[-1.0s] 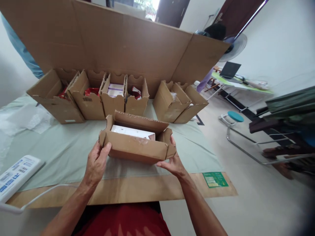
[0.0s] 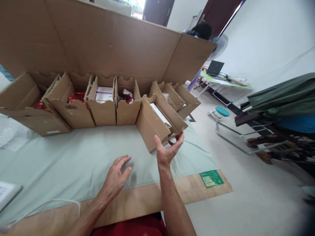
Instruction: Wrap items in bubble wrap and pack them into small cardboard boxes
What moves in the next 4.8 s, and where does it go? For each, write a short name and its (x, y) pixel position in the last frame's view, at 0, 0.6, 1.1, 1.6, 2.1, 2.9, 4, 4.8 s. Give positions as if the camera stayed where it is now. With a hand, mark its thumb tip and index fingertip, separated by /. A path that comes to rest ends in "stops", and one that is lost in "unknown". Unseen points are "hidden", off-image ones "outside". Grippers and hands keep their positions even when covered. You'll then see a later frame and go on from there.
cardboard box with white carton: (159, 123) (152, 108) (144, 96) stops
cardboard box with dark red pouch: (128, 101) (128, 101) (127, 100) (131, 123) (152, 145) (126, 124) stops
small bubble wrap sheet: hidden hidden hidden hidden hidden hidden (6, 137) (94, 158)
left hand: (129, 166)/(131, 158) (128, 167)/(131, 162) (127, 166)/(130, 161) (110, 163)/(109, 155) (125, 171)/(121, 153) (113, 150)/(101, 135) (107, 179)/(108, 164) (93, 186)/(100, 179)
right hand: (155, 134)/(182, 130) (142, 133)/(151, 121) (137, 116)/(135, 102) (147, 138)/(145, 140) (163, 170)/(166, 155) (146, 134)/(144, 127) (26, 145)/(26, 149) (126, 153)/(120, 156)

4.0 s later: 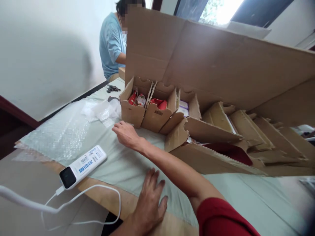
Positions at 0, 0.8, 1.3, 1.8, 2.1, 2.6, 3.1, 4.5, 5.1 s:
small bubble wrap sheet: (110, 121) (164, 173) (192, 192) (185, 198) (195, 219) (180, 211) (183, 199) (191, 206) (180, 198)
left hand: (161, 197)/(165, 182) (154, 200)/(160, 196) (167, 196)/(170, 189) (170, 201)/(170, 187) (166, 188)/(165, 185) (156, 174)/(153, 163) (173, 199)/(175, 183) (165, 194)/(160, 184) (158, 190)/(152, 173)
right hand: (117, 131)/(114, 133) (203, 191)/(196, 190) (225, 217)/(215, 208) (202, 202)/(198, 205) (225, 207)/(219, 211) (213, 205)/(210, 189) (199, 205)/(199, 188) outside/(226, 218) (211, 208)/(213, 199)

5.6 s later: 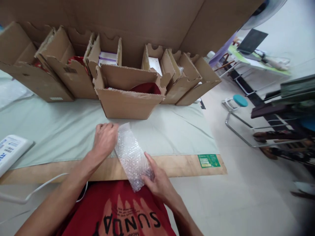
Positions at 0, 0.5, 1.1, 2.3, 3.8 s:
small bubble wrap sheet: (131, 156) (129, 155) (124, 141) (122, 145) (142, 65)
left hand: (114, 130)/(117, 126) (112, 172)/(129, 156) (116, 150)/(114, 137) (113, 150)/(108, 142) (106, 107)/(113, 104)
right hand: (145, 175)/(144, 152) (145, 170)/(138, 168) (136, 158)/(128, 149) (130, 148)/(126, 146) (154, 77)/(153, 76)

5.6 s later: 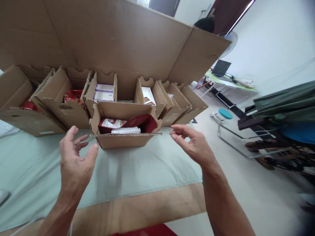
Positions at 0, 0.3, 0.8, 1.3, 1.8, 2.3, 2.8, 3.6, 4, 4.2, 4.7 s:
cardboard box with dark red pouch: (125, 127) (126, 127) (110, 144) (113, 150) (118, 160) (121, 153) (141, 149) (140, 126) (132, 108) (129, 103) (127, 94)
right hand: (168, 134)/(165, 125) (145, 138)/(145, 128) (140, 162)/(141, 145) (145, 174)/(146, 155) (140, 183)/(147, 159) unknown

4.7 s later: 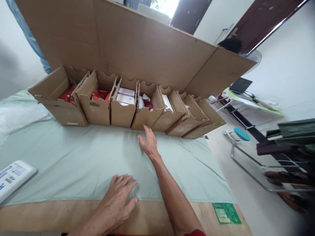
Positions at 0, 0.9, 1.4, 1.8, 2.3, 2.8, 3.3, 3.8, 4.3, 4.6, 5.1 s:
cardboard box with purple-white packs: (124, 102) (131, 151) (152, 161) (144, 132) stops
small bubble wrap sheet: (24, 115) (24, 115) (24, 115) (24, 115) (24, 115) (21, 109) (65, 130) (131, 190) (132, 189) (124, 193) (129, 179)
left hand: (133, 198)/(139, 184) (99, 170)/(88, 152) (120, 175)/(119, 161) unknown
right hand: (139, 136)/(140, 125) (162, 172)/(159, 175) (164, 181)/(166, 175) (157, 150)/(159, 143) (86, 156)/(83, 157) (20, 126)/(18, 126) (80, 140)/(82, 124) (150, 184)/(152, 176) (124, 199)/(129, 197) (127, 207)/(132, 201) (153, 181)/(146, 178)

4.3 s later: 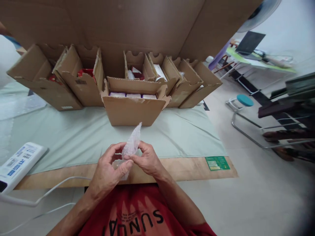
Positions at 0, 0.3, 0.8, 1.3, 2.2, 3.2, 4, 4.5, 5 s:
small bubble wrap sheet: (130, 148) (123, 151) (127, 143) (128, 152) (132, 148) (131, 147) (130, 149) (131, 150) (143, 69)
left hand: (130, 157)/(127, 147) (116, 150)/(119, 158) (109, 146)/(114, 147) (112, 145)/(107, 138) (124, 147)/(123, 135) (116, 153)/(113, 140) (107, 153)/(107, 158) (109, 153)/(106, 158) (105, 81)/(99, 69)
right hand: (123, 154)/(129, 154) (125, 157)/(131, 156) (147, 138)/(141, 138) (130, 173)/(128, 162) (145, 146)/(145, 135) (154, 152)/(151, 142) (153, 145)/(152, 147) (148, 145)/(149, 146) (180, 72)/(182, 62)

